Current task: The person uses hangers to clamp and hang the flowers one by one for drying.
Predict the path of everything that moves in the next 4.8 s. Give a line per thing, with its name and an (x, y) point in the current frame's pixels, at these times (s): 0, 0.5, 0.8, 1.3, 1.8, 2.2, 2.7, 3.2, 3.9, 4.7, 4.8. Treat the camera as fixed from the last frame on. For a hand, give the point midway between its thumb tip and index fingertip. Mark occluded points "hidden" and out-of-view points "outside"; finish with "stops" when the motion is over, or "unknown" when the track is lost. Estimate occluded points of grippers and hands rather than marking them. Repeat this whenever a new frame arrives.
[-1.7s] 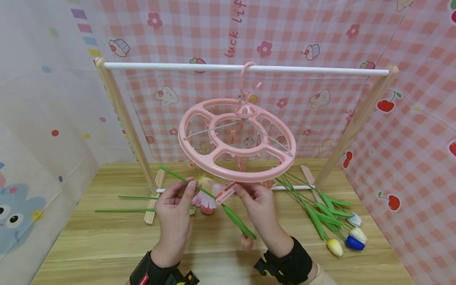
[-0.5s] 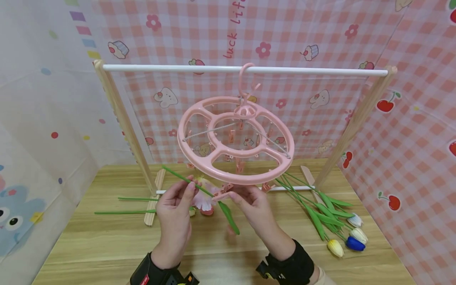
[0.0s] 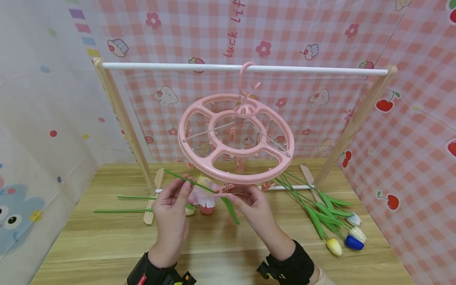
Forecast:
pink round clip hanger: (236, 139) (239, 136) (242, 135) stops
peach tulip: (222, 197) (224, 193) (230, 190) (243, 192) stops
left hand: (189, 179) (186, 181) (183, 181) (178, 182) (167, 183) (151, 188) (133, 199) (127, 207) (131, 205) stops
right hand: (229, 188) (234, 187) (239, 185) (252, 187) (266, 195) (293, 181) (321, 161) (342, 145) (332, 143) stops

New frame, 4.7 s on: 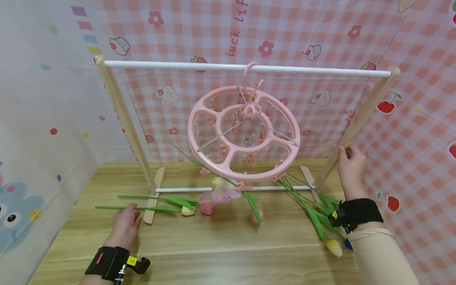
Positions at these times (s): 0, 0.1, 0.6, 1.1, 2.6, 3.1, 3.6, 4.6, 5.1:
left hand: (133, 203) (134, 203) (136, 206) (137, 206) (129, 196) (126, 192) (130, 189) stops
right hand: (335, 145) (335, 145) (335, 145) (335, 145) (335, 144) (335, 145) (335, 145) (337, 154) (293, 166)

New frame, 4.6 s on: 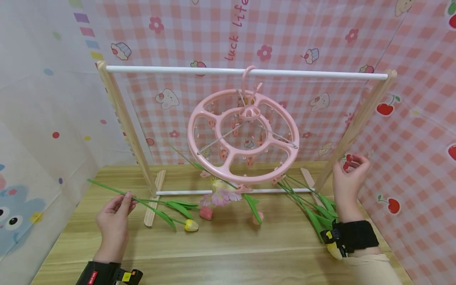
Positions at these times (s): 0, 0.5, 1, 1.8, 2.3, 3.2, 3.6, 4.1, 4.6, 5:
yellow tulip: (148, 206) (147, 207) (147, 208) (147, 209) (149, 207) (163, 203) (171, 206) (180, 204) (191, 205) (200, 202)
left hand: (133, 191) (133, 193) (133, 193) (133, 194) (138, 193) (156, 195) (164, 195) (174, 195) (183, 193) (191, 193)
right hand: (337, 156) (293, 168) (273, 170) (275, 173) (276, 180) (264, 192) (254, 194) (240, 195) (232, 195) (226, 195)

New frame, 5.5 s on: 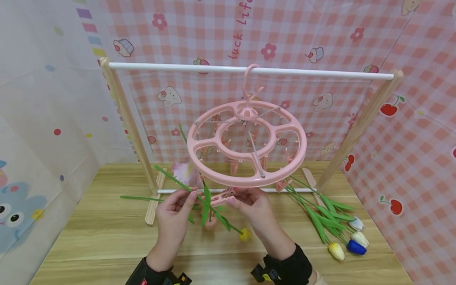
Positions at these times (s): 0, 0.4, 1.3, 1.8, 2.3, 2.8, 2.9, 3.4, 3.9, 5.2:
yellow tulip: (204, 201) (204, 202) (204, 202) (205, 202) (205, 203) (205, 202) (205, 202) (203, 199) (202, 197) (232, 200)
left hand: (196, 190) (195, 190) (197, 191) (198, 191) (199, 191) (199, 190) (199, 190) (194, 187) (193, 185) (184, 186)

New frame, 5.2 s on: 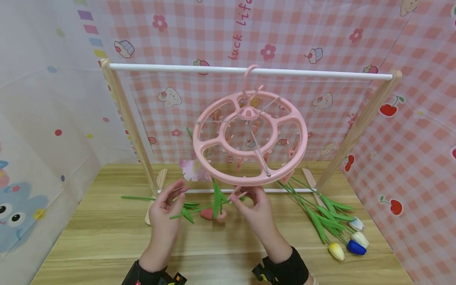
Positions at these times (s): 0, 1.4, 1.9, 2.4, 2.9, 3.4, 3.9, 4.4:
yellow tulip: (232, 199) (237, 191) stops
pink tulip: (184, 205) (184, 205) (184, 205) (184, 205) (184, 205) (184, 205) (184, 205) (171, 203)
left hand: (184, 185) (161, 193) (147, 198) (140, 202) (139, 204) (139, 205) (143, 202) (149, 202)
right hand: (233, 189) (288, 183) (320, 176) (342, 160) (336, 146) (336, 149) stops

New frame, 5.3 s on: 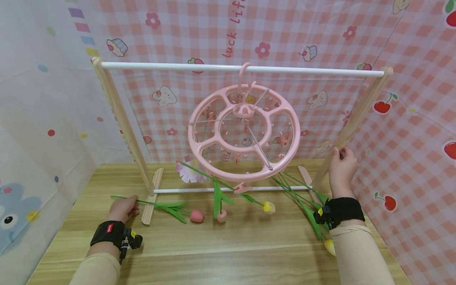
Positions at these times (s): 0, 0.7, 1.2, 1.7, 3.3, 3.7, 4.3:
pink tulip: (158, 205) (155, 210) (157, 208) (158, 204) (164, 208) (166, 209) (174, 210)
left hand: (142, 199) (144, 192) (144, 186) (143, 186) (149, 188) (151, 188) (162, 190)
right hand: (330, 150) (330, 149) (330, 148) (330, 148) (281, 159) unknown

